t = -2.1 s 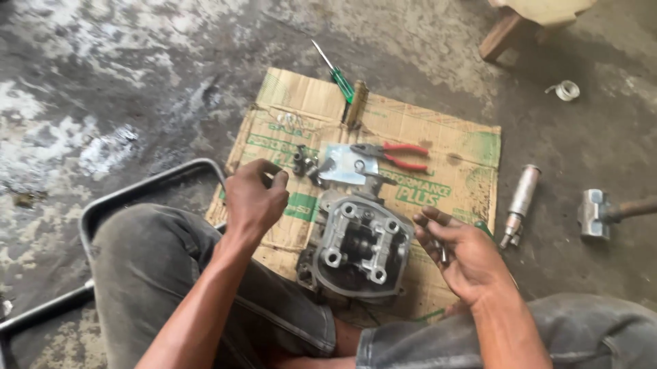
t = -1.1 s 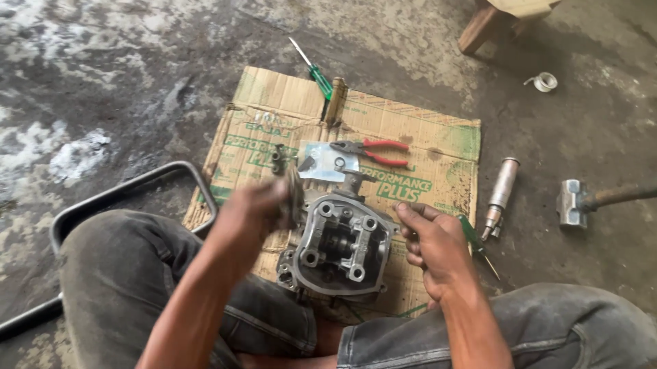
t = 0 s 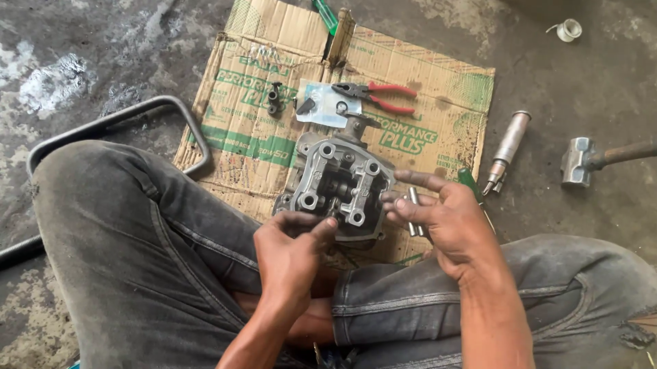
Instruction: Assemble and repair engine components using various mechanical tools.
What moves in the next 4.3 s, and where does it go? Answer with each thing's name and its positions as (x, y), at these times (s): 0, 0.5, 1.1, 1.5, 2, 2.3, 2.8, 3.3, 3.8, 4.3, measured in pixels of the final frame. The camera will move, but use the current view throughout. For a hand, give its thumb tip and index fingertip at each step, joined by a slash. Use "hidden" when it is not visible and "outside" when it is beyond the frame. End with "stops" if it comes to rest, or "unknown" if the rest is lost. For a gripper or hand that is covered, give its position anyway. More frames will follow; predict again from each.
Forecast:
dark steel rocker arm: (332, 212) (328, 208) (331, 206) (336, 199) stops
short steel rocker shaft: (410, 217) (407, 213) (406, 216) (387, 212) (391, 213) (394, 214) (389, 214) (388, 214) (386, 216) hidden
steel rocker shaft: (417, 210) (416, 208) (414, 209) (396, 209) (400, 208) (403, 207) (405, 208) (410, 207) (408, 210) (391, 210)
left hand: (333, 223)/(324, 220) (325, 222)/(314, 224) (324, 217)/(313, 223) (336, 230)/(325, 219) (335, 222)/(326, 210) (338, 225)/(328, 213) (334, 220)/(329, 209) stops
right hand: (400, 201)/(397, 175) (407, 196)/(406, 173) (402, 199)/(400, 178) (386, 218)/(382, 206) (378, 224)/(384, 215) (384, 217)/(388, 208) (377, 219)/(388, 213) (376, 219)/(394, 216) (374, 218)/(393, 220) (377, 219)/(383, 217)

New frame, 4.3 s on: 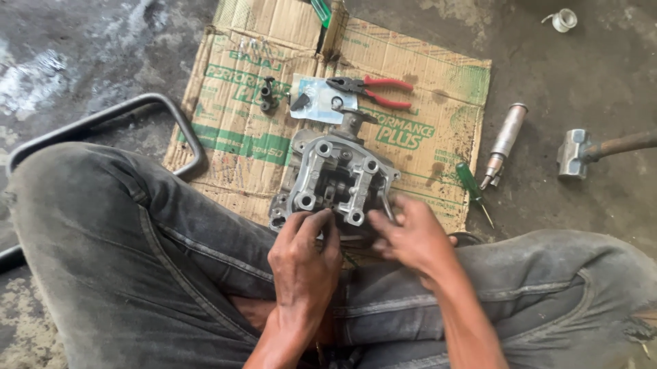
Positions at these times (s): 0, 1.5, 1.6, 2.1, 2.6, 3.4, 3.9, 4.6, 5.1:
steel rocker shaft: (387, 207) (377, 212) (379, 205) (382, 206) (381, 212) (373, 213) (404, 212) (389, 219) (388, 222)
left hand: (331, 221)/(327, 211) (334, 223)/(328, 214) (334, 222)/(329, 214) (336, 224)/(327, 209) (335, 225)/(327, 209) (331, 224)/(328, 213) (332, 226)/(319, 207) (319, 234)/(337, 194) (321, 236)/(339, 192)
right hand: (373, 216)/(378, 215) (374, 213)/(376, 225) (376, 211)/(381, 220) (376, 209)/(376, 218) (373, 216)/(374, 221) (374, 216)/(373, 216) (384, 215)/(381, 220) (376, 220)/(374, 230) (380, 225)/(376, 234)

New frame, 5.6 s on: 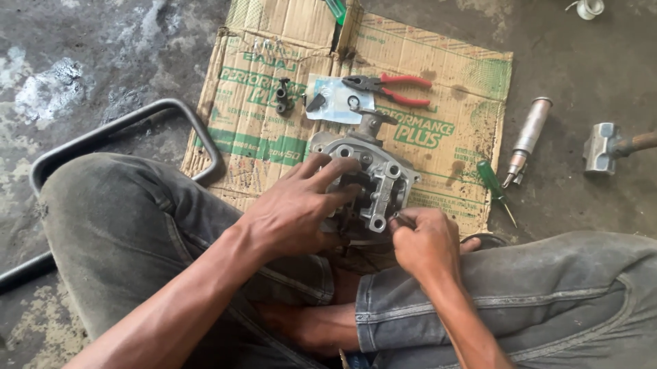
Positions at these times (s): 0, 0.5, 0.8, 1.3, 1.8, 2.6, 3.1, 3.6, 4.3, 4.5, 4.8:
steel rocker shaft: (404, 219) (408, 220) (406, 220) (406, 219) (404, 217) (404, 217) (399, 210) (399, 211) (404, 208) (407, 207) (448, 188)
left hand: (331, 237)/(355, 189) (338, 243)/(355, 184) (335, 240)/(356, 190) (337, 240)/(363, 186) (332, 233)/(360, 190) (339, 238)/(360, 190) (338, 235)/(360, 192) (338, 237)/(359, 192) (340, 239)/(361, 191) (340, 237)/(360, 190) (332, 209)/(331, 181)
right hand: (394, 219)/(391, 225) (392, 219)/(390, 221) (392, 219)/(389, 218) (390, 219)/(389, 219) (392, 217)/(392, 227) (391, 217)/(389, 226) (390, 214)/(387, 228) (390, 216)/(388, 231) (393, 230)/(389, 219) (389, 224)/(388, 214) (424, 183)/(434, 188)

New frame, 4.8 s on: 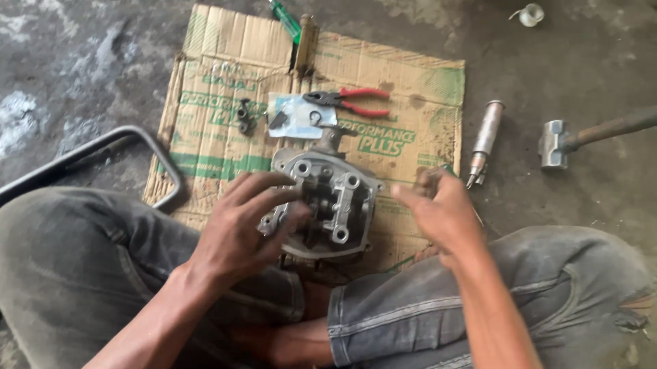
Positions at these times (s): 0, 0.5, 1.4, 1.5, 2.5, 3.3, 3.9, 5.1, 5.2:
dark steel rocker arm: (243, 116) (243, 116) (329, 147) (329, 151) (337, 184) (335, 182) (337, 183) hidden hidden
steel rocker shaft: (423, 189) (414, 161) (383, 187) (383, 186) (377, 191) (369, 194) (373, 188) stops
left hand: (305, 220)/(302, 192) (244, 140)/(250, 117) (339, 143)/(334, 137) (338, 147)/(331, 144) (338, 172)/(331, 164) (334, 164)/(331, 160) (338, 162)/(334, 157) (336, 166)/(335, 161) (336, 167)/(334, 163)
right hand: (399, 186)/(410, 190) (398, 152)/(403, 159) (374, 192)/(374, 182) (377, 194)/(377, 184) (380, 197)/(381, 186) (374, 205)/(375, 190) (374, 194)/(373, 182) stops

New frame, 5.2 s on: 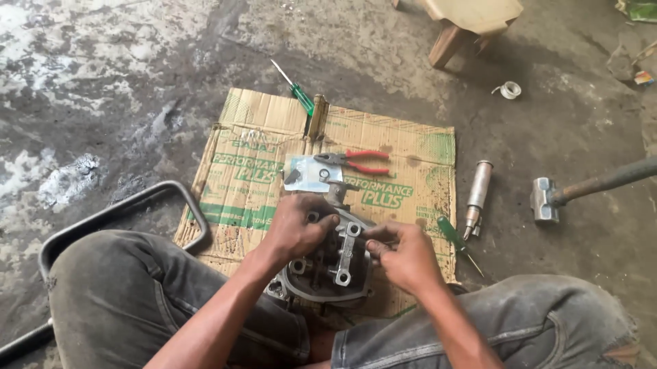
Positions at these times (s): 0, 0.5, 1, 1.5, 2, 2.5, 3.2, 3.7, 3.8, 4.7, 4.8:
metal engine cylinder head: (323, 250) (323, 250) (323, 250) (323, 250) (323, 250) (321, 247) (321, 242) (318, 240) stops
steel rocker shaft: (370, 239) (366, 251) (388, 244) (374, 245) (369, 243) (366, 242) (360, 232) hidden hidden hidden hidden
left hand: (334, 217)/(333, 213) (334, 217)/(334, 213) (334, 217)/(334, 212) (334, 217)/(334, 213) (332, 218)/(334, 213) (331, 216)/(334, 209) (322, 208)/(324, 205) (318, 206)/(322, 203) (315, 205)/(318, 203) (313, 203)/(313, 203) (313, 203)/(314, 200)
right hand: (370, 241)/(366, 231) (370, 247)/(366, 244) (392, 235)/(384, 236) (383, 245)/(376, 243) (380, 246)/(378, 247) (378, 240)/(376, 244) (364, 220)/(363, 227) (365, 222)/(364, 241) (365, 210)/(365, 236) (358, 208)/(365, 232) (357, 207)/(362, 230)

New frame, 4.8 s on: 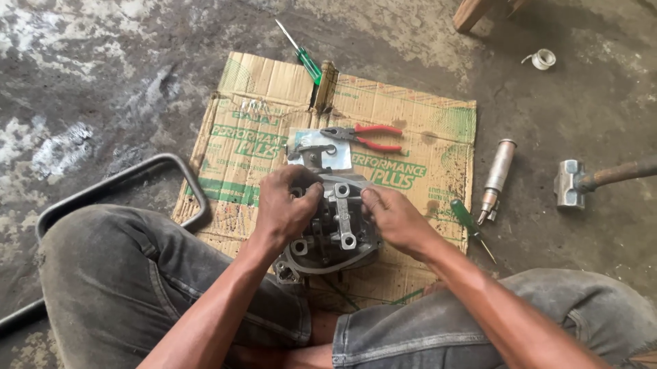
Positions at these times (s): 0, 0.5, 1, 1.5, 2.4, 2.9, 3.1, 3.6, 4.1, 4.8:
red-handled pliers: (360, 136) (360, 136) (360, 136) (360, 136) (360, 141) (399, 142) (404, 153) (440, 183) (405, 243) (389, 251)
right hand: (363, 191)/(368, 215) (359, 190)/(366, 218) (374, 226)/(361, 200) (373, 214)/(362, 197) (375, 156)/(377, 147) (398, 158)/(389, 135) (407, 159)/(388, 138) (425, 207)/(415, 191) (397, 282)/(389, 275) (406, 277)/(393, 279)

